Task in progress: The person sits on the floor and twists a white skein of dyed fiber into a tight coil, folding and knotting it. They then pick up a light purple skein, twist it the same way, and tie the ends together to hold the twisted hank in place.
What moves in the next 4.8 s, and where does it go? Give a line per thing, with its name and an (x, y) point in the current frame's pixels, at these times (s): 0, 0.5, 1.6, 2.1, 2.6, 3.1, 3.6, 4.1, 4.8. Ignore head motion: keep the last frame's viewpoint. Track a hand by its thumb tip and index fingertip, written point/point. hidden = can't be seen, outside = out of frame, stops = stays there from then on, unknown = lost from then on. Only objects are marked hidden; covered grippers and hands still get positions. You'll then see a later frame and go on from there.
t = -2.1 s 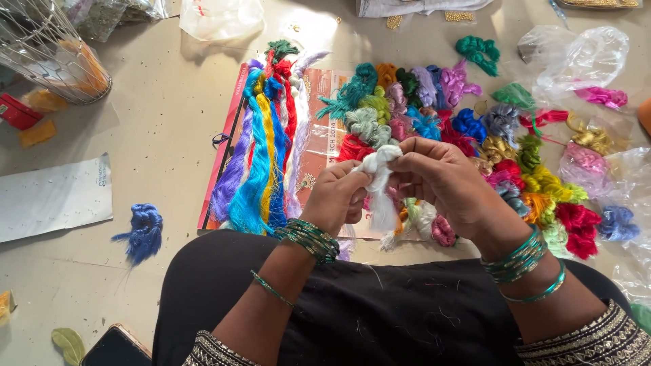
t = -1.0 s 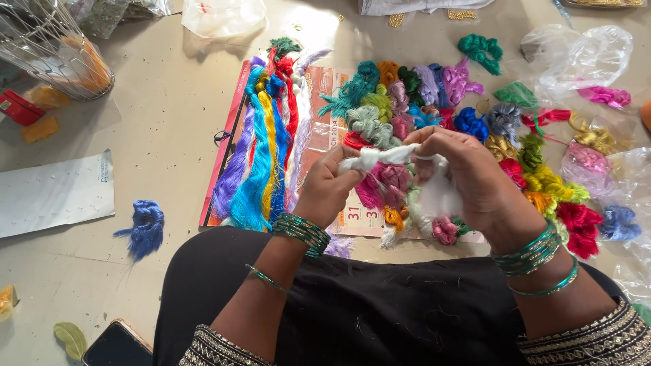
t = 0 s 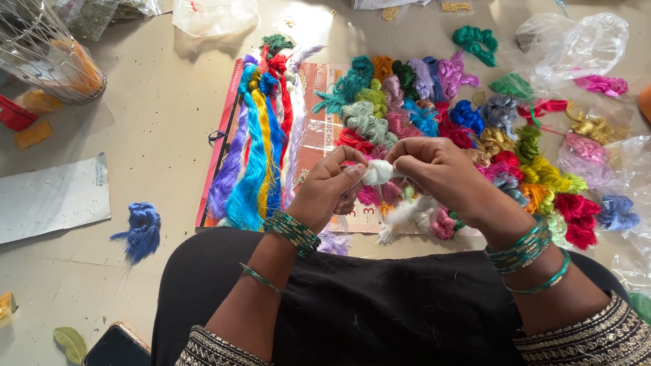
white fiber skein: (379, 173) (376, 172) (361, 169) (364, 176) (365, 170) (367, 172) (384, 153) (378, 163) (398, 143)
left hand: (361, 166)/(366, 167) (356, 169)/(362, 166) (327, 164)/(330, 161) (359, 189)/(361, 166) (350, 171)/(341, 173) (345, 173)/(340, 174) (335, 185)/(335, 196) (380, 221)/(382, 189) (338, 159)/(344, 181)
right hand: (394, 164)/(387, 174) (387, 174)/(379, 180) (378, 178)/(371, 177) (372, 180)/(371, 183) (382, 172)/(382, 184) (381, 179)/(380, 181) (428, 130)/(417, 130) (399, 157)/(386, 154) (453, 115)/(445, 112)

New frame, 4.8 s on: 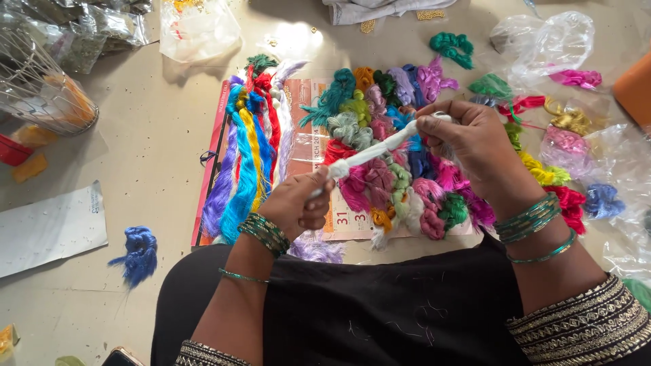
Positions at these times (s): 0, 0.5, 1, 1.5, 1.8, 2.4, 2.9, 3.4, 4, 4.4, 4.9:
white fiber skein: (376, 150) (341, 184) (352, 194) (345, 188) (342, 181) (344, 174) (340, 166) (351, 165) (356, 187) (355, 183) (426, 152)
left hand: (320, 169)/(328, 190) (331, 178)/(338, 182) (344, 186)/(360, 209) (343, 186)/(355, 188) (356, 184)/(355, 182) (351, 180)/(351, 180) (346, 179)/(355, 178) (338, 178)/(344, 166) (350, 184)/(353, 182) (345, 184)/(348, 180) (314, 172)/(315, 165)
right hand: (424, 120)/(417, 118) (350, 234)/(332, 220) (360, 169)/(350, 163) (363, 199)/(346, 171) (363, 190)/(356, 175) (369, 170)/(354, 164) (379, 143)/(368, 140) (382, 151)/(374, 145) (371, 154)/(364, 149) (357, 196)/(353, 186) (437, 155)/(437, 140)

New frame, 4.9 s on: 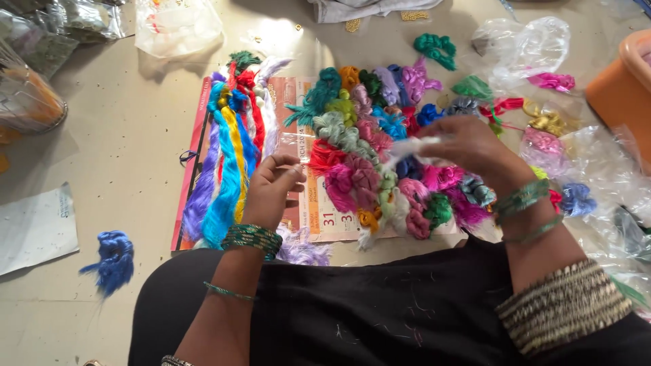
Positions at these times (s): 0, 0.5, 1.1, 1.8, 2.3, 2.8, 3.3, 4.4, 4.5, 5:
white fiber skein: (409, 149) (409, 158) (400, 164) stops
light purple fiber skein: (271, 134) (271, 134) (271, 134) (261, 136) (270, 132) (265, 135) (239, 130) (307, 135) (318, 125) (366, 142)
left hand: (297, 170)/(297, 163) (239, 149)/(242, 145) (164, 146)/(168, 143) (236, 151)/(243, 147) (252, 151)/(260, 151) (257, 156)/(266, 153) (245, 150)/(247, 149) (319, 172)/(321, 165) (322, 173)/(326, 163) (335, 190)/(336, 175)
right hand: (419, 152)/(418, 137) (416, 141)/(413, 144) (313, 181)/(313, 176) (264, 99)/(260, 88) (278, 100)/(279, 90) (271, 91)/(274, 91) (276, 150)/(257, 120) (311, 132)/(293, 140) (324, 120)/(304, 126) (425, 55)/(405, 51)

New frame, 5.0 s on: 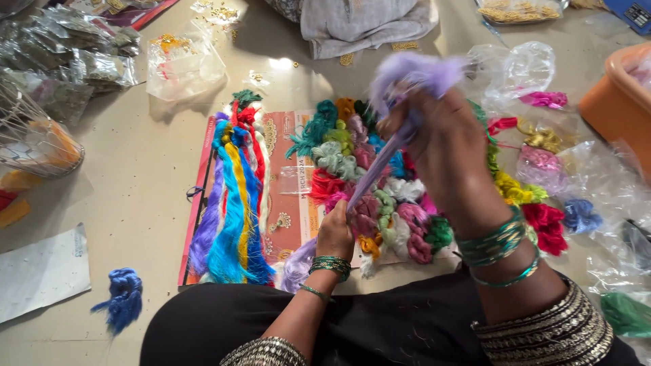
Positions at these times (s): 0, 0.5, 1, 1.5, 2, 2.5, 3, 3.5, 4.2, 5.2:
light purple fiber skein: (374, 171) (411, 160) (367, 164) (351, 222) (352, 177) (370, 143) (381, 140) (351, 182) (223, 193) (403, 71)
left hand: (347, 216)/(346, 202) (379, 229)/(361, 180) (364, 190)/(371, 175) (338, 184)/(340, 174) (348, 190)/(343, 179) (352, 199)/(351, 186) (360, 202)/(357, 191) (370, 241)/(368, 165) (340, 156)/(334, 140) (354, 190)/(352, 191)
right hand: (424, 91)/(405, 88) (398, 113)/(376, 112) (379, 145)/(361, 149) (348, 178)/(348, 150) (354, 175)/(373, 178) (405, 76)/(414, 84) (435, 54)/(455, 40) (428, 69)/(433, 62) (313, 162)/(324, 124) outside

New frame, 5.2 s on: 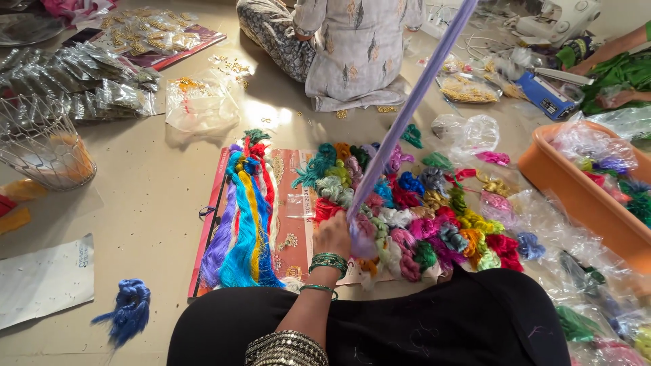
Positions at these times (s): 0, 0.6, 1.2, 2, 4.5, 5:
light purple fiber skein: (401, 124) (419, 170) (397, 204) (386, 181) (361, 177) (386, 160)
left hand: (345, 221)/(342, 222) (363, 282)/(361, 259) (354, 188)/(359, 184) (341, 233)/(338, 228) (321, 276)/(319, 271) (339, 263)/(341, 267)
right hand: (569, 62)/(568, 53) (537, 49)/(536, 39) (430, 135)/(445, 116) (447, 130)/(440, 113) unknown

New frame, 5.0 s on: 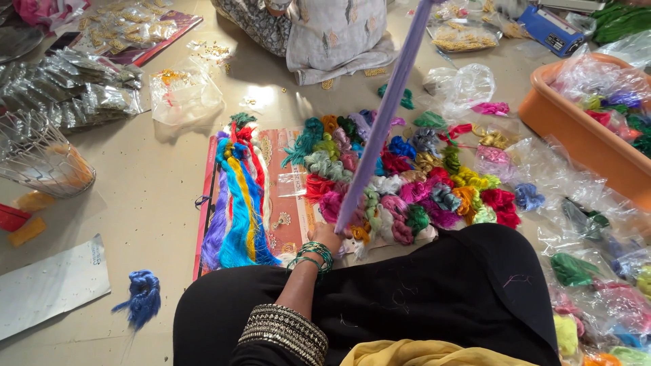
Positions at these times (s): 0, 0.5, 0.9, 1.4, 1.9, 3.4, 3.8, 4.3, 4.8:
light purple fiber skein: (381, 124) (399, 156) (380, 166) (372, 150) (332, 164) (333, 184) (338, 187) (342, 188) (350, 195)
left hand: (345, 232)/(348, 235) (287, 204)/(280, 205) (430, 79)/(424, 52) (368, 170)/(376, 188) (299, 186)/(307, 201) (331, 185)/(350, 189) (336, 187)/(352, 194) (356, 198)/(353, 192) (340, 190)/(341, 184)

